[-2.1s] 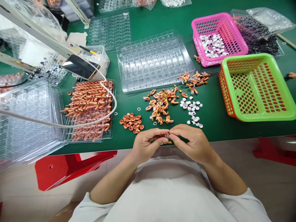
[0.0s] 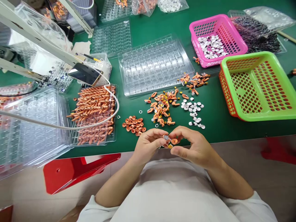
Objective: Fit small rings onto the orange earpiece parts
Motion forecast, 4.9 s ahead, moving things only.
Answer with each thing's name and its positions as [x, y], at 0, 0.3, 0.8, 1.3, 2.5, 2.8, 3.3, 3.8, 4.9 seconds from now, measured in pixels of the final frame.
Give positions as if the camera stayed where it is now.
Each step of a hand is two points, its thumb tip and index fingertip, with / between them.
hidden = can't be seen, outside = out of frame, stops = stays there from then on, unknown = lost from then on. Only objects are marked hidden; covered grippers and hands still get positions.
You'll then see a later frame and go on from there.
left hand: [166, 140]/[166, 134] [167, 140]/[166, 134] [173, 147]/[174, 142] [172, 144]/[179, 139] [167, 144]/[175, 141] [171, 143]/[173, 139] [173, 143]/[175, 137] [172, 142]/[178, 136] [171, 141]/[178, 137]
right hand: [169, 150]/[169, 141] [169, 145]/[174, 142] [176, 144]/[175, 144] [174, 140]/[177, 145] [174, 142]/[178, 144] stops

